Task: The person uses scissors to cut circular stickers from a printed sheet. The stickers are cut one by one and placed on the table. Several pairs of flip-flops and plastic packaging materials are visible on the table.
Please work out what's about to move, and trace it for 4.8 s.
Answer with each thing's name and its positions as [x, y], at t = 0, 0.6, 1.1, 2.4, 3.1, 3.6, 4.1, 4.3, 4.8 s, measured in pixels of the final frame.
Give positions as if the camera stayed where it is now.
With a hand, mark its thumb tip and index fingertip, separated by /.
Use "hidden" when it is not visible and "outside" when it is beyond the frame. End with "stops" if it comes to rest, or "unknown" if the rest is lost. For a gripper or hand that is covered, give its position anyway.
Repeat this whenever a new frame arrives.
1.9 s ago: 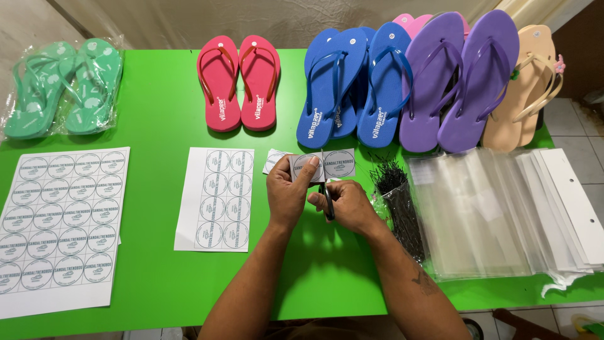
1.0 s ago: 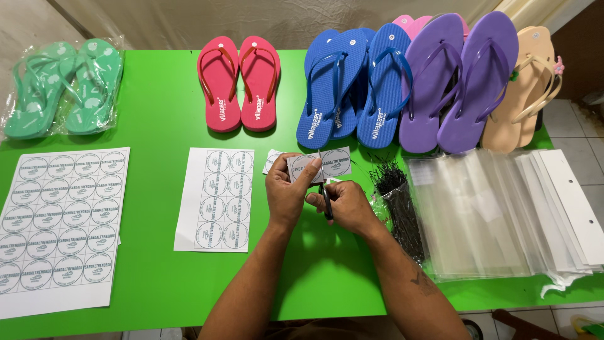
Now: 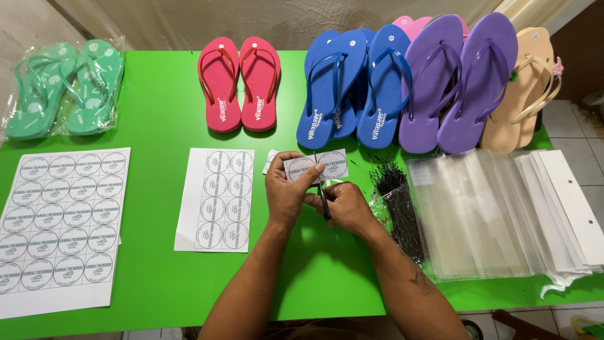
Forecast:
black-handled scissors: [323, 195] [362, 168] [371, 167] [355, 171] [355, 172] [346, 171] [355, 171] stops
square-cut sticker with round logo: [301, 169] [272, 164] [278, 166] hidden hidden hidden hidden hidden hidden
square-cut sticker with round logo: [332, 164] [322, 184] [327, 183] [275, 164] [296, 177] [313, 172] [320, 170] [317, 168] [316, 163]
left hand: [317, 166]/[303, 157] [285, 155]/[280, 150] [319, 193]/[310, 183] [274, 167]/[263, 173] [308, 183]/[293, 135] [311, 177]/[293, 136] [314, 172]/[306, 158] [315, 170]/[311, 173] [316, 168]/[312, 173]
right hand: [305, 198]/[322, 213] [332, 170]/[340, 167] [350, 163]/[361, 155] [331, 170]/[353, 155] [325, 173]/[340, 158] [321, 178]/[336, 162] [331, 172]/[348, 159] stops

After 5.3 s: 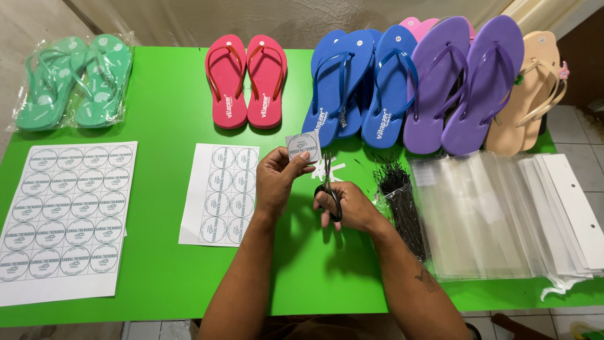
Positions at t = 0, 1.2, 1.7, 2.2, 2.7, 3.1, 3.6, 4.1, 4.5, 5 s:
square-cut sticker with round logo: [303, 148] [314, 154] [314, 154] [313, 154] [312, 153] [311, 153] [310, 152] [310, 152] [309, 152] [304, 157]

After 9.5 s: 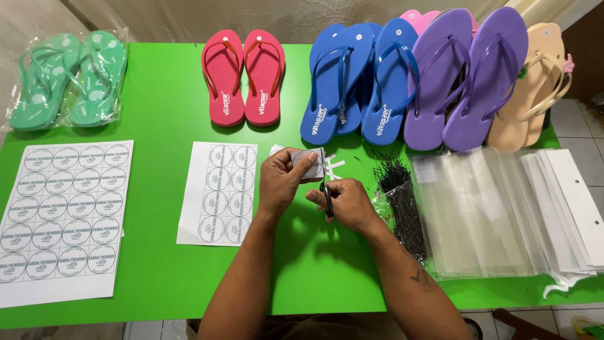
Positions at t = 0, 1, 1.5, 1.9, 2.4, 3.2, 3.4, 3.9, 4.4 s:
black-handled scissors: [327, 190] [326, 189] [326, 190] [327, 185] [353, 169] [359, 169] [364, 169] [360, 170] [355, 169]
square-cut sticker with round logo: [308, 163] [308, 164] [307, 164] [305, 164] [260, 147] [320, 165] [324, 167] [275, 139] [285, 159]
left hand: [310, 156]/[312, 156] [310, 156]/[313, 157] [310, 156]/[312, 158] [309, 155]/[310, 157] [259, 139]/[260, 140] [312, 159]/[313, 158] [312, 164]/[310, 164] [267, 142]/[265, 150] [269, 155]/[264, 161]
right hand: [309, 195]/[324, 209] [309, 194]/[323, 208] [308, 194]/[323, 208] [311, 187]/[325, 206] [328, 169]/[337, 160] [337, 167]/[354, 155] [341, 165]/[358, 153] [337, 165]/[355, 154] [332, 167]/[350, 155]

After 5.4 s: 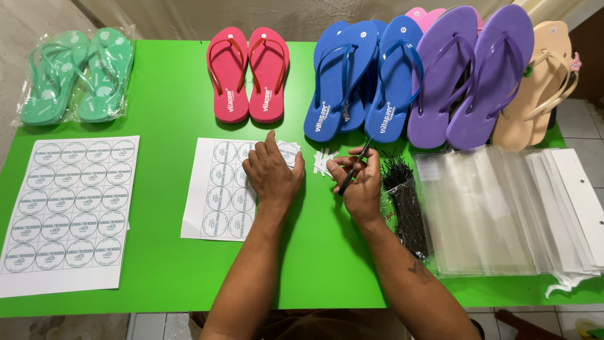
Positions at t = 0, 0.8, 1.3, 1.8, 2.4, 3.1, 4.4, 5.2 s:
black-handled scissors: [356, 166] [355, 166] [344, 169] [338, 169] [340, 170] [344, 172] [336, 181] [330, 189]
small sheet of eight round stickers: [222, 189] [222, 189] [222, 189] [227, 192] [226, 194] [243, 193] [279, 64] [309, 85]
left hand: [301, 154]/[270, 132] [290, 167]/[286, 141] [269, 147]/[257, 125] [233, 180]/[179, 166] [229, 182]/[175, 167] [219, 178]/[217, 176] [274, 97]/[277, 94] [297, 111]/[299, 109]
right hand: [332, 164]/[351, 151] [331, 165]/[350, 153] [323, 168]/[342, 156] [319, 174]/[338, 160] [320, 175]/[340, 161] [321, 173]/[339, 160] [318, 191]/[322, 193] [320, 203]/[326, 207]

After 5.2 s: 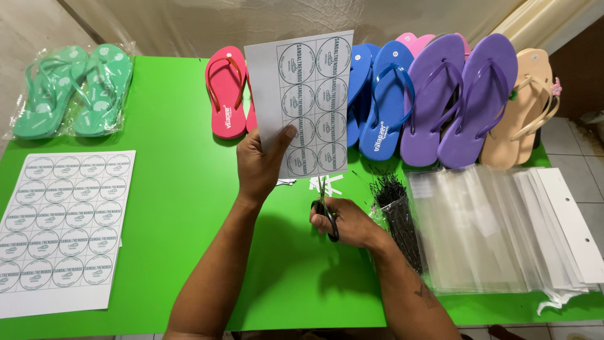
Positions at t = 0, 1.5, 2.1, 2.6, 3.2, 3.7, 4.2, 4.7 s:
small sheet of eight round stickers: [302, 106] [312, 115] [310, 114] [309, 115] [305, 115] [303, 113] stops
left hand: [290, 130]/[292, 127] [299, 138]/[301, 133] [298, 137]/[300, 133] [298, 137]/[299, 132] [296, 136]/[297, 133] [295, 136]/[296, 133] [303, 145]/[296, 133] [303, 146]/[296, 134]

